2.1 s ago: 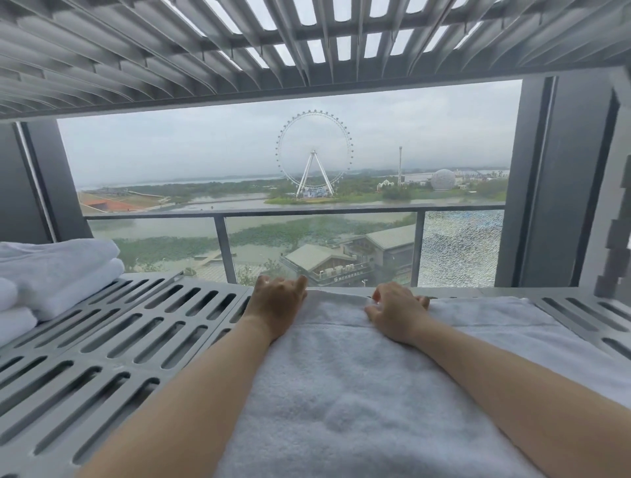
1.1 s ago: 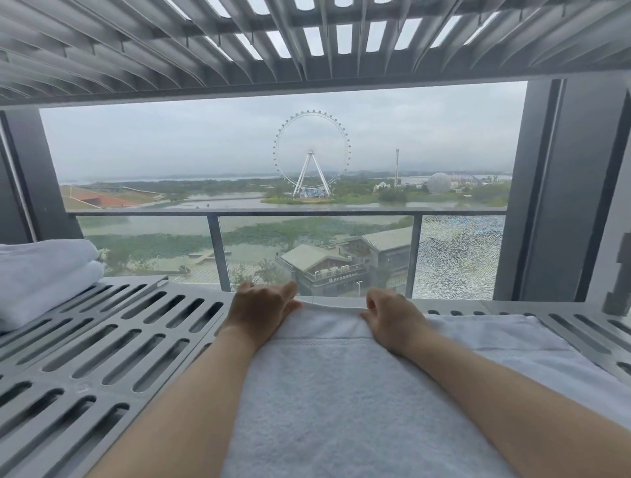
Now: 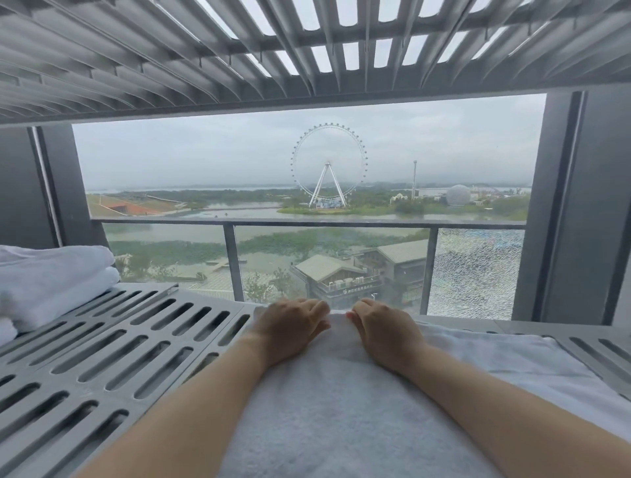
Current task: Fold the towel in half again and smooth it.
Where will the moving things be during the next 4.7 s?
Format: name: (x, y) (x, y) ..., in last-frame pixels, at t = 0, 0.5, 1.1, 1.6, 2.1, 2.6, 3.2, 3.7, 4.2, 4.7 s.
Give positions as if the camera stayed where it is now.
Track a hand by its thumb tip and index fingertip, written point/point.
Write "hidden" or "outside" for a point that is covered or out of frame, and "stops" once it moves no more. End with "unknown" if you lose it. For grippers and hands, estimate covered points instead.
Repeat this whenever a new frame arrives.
white towel: (380, 414) (377, 409) (375, 424) (401, 417) (404, 430) (417, 429) (418, 444) (411, 443) (410, 422) (406, 412)
left hand: (330, 318)/(323, 309) (335, 334)/(309, 321) (325, 307)/(306, 297) (394, 322)/(377, 322) (391, 320)/(376, 319) (393, 323)/(376, 324) (444, 325)/(431, 326) (329, 335)/(330, 320) (334, 292)/(327, 291) (346, 306)/(349, 300)
right hand: (346, 308)/(354, 314) (358, 324)/(378, 329) (411, 320)/(422, 315) (403, 329)/(412, 314) (417, 336)/(443, 333) (455, 331)/(463, 328) (459, 329)/(482, 334) (464, 334)/(471, 331) (462, 298)/(469, 302) (437, 312)/(433, 302)

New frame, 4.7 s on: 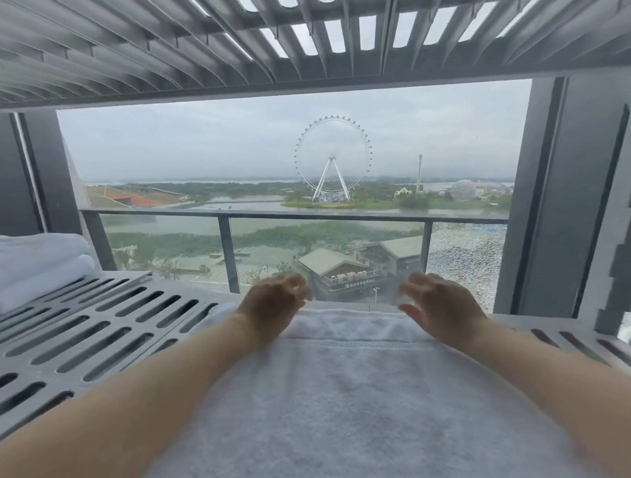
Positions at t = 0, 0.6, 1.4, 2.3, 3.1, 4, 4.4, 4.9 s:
white towel: (360, 399) (358, 433) outside outside outside outside (343, 434) (366, 474)
left hand: (307, 295)/(313, 290) (352, 362)/(348, 325) (360, 447)/(346, 370) outside/(228, 457) unknown
right hand: (398, 302)/(396, 292) (396, 349)/(385, 325) (393, 452)/(385, 380) outside/(399, 458) unknown

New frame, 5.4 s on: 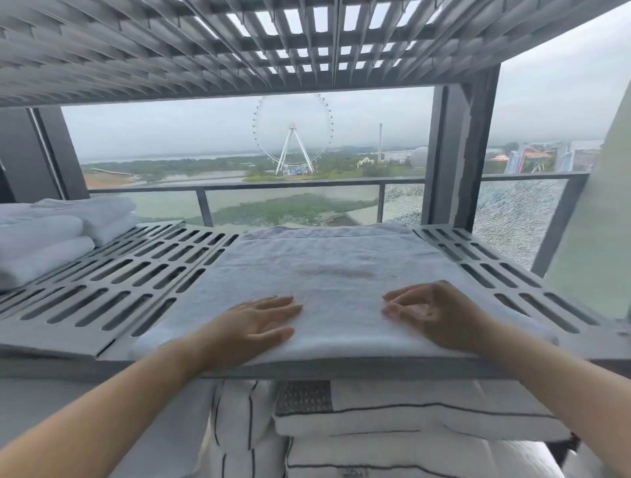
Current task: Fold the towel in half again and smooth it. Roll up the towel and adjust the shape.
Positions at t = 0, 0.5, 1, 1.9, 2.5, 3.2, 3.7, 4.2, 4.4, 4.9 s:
white towel: (330, 279) (327, 288) (330, 283) (324, 290) (327, 266) (334, 261) (339, 260) (332, 262) (336, 247) (343, 256)
left hand: (292, 331)/(308, 306) (345, 358)/(342, 309) (357, 314)/(351, 293) (241, 345)/(276, 332) (246, 254)/(263, 257) (286, 241)/(273, 249) (331, 258)/(333, 251) (322, 247)/(321, 242) (336, 262)/(343, 260) (333, 264)/(338, 251)
right hand: (386, 311)/(380, 309) (358, 341)/(348, 314) (425, 307)/(422, 290) (438, 334)/(423, 338) (417, 250)/(419, 258) (361, 254)/(384, 259) (351, 256)/(364, 257) (346, 249)/(349, 247) (338, 266)/(328, 259) (357, 253)/(351, 246)

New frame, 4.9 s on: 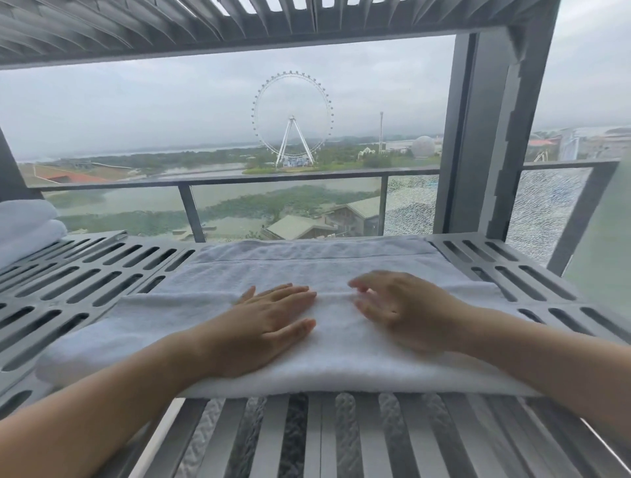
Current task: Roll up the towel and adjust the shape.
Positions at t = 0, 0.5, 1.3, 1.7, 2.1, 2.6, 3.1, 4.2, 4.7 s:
white towel: (330, 301) (322, 303) (312, 295) (303, 293) (296, 315) (285, 296) (291, 303) (325, 304) (321, 295)
left hand: (310, 322)/(322, 289) (283, 296)/(285, 292) (173, 303)/(181, 300) (176, 292)/(185, 287) (211, 311)/(223, 285) (222, 326)/(240, 293) (239, 319)/(251, 288) (319, 286)/(304, 282) (370, 315)/(358, 285)
right hand: (351, 296)/(343, 279) (377, 290)/(396, 303) (210, 296)/(221, 295) (211, 291)/(222, 288) (218, 286)/(223, 284) (244, 326)/(246, 299) (295, 320)/(296, 300) (384, 288)/(392, 286) (379, 303)/(385, 322)

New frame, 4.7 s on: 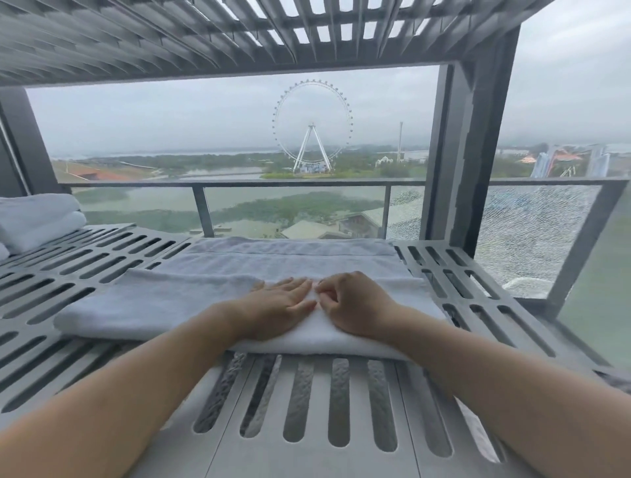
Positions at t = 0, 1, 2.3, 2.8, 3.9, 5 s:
white towel: (276, 281) (285, 281) (281, 292) (277, 292) (257, 305) (233, 302)
left hand: (314, 300)/(314, 277) (238, 295)/(240, 273) (265, 243)/(270, 239) (261, 243)/(265, 235) (151, 286)/(172, 282) (277, 309)/(294, 280)
right hand: (322, 290)/(326, 306) (245, 302)/(249, 275) (306, 248)/(308, 254) (301, 252)/(308, 229) (341, 282)/(322, 275) (353, 282)/(338, 288)

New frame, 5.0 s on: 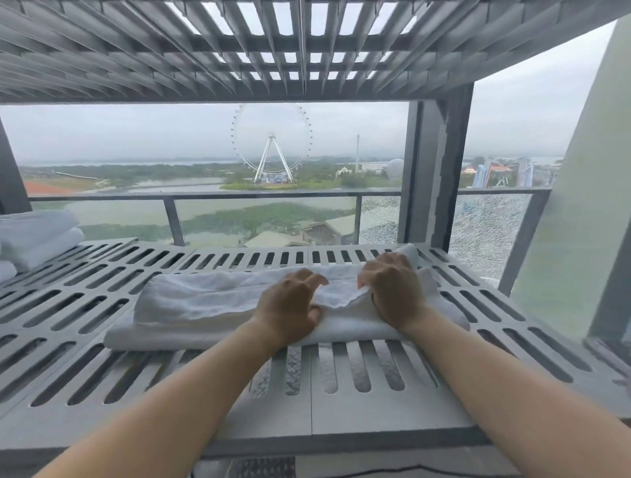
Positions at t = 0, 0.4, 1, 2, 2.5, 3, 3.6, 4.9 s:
white towel: (276, 301) (272, 299) (304, 296) (313, 297) (321, 296) (307, 290) (306, 297) (300, 294)
left hand: (318, 302)/(328, 279) (326, 282)/(333, 274) (309, 282)/(312, 279) (323, 303)/(324, 293) (348, 313)/(338, 299) (334, 305)/(355, 283) (262, 297)/(301, 279) (164, 310)/(183, 306)
right hand: (375, 277)/(363, 283) (383, 261)/(368, 263) (390, 267)/(373, 269) (381, 298)/(381, 293) (380, 308)/(382, 301) (367, 308)/(353, 284) (360, 297)/(344, 280) (224, 306)/(239, 311)

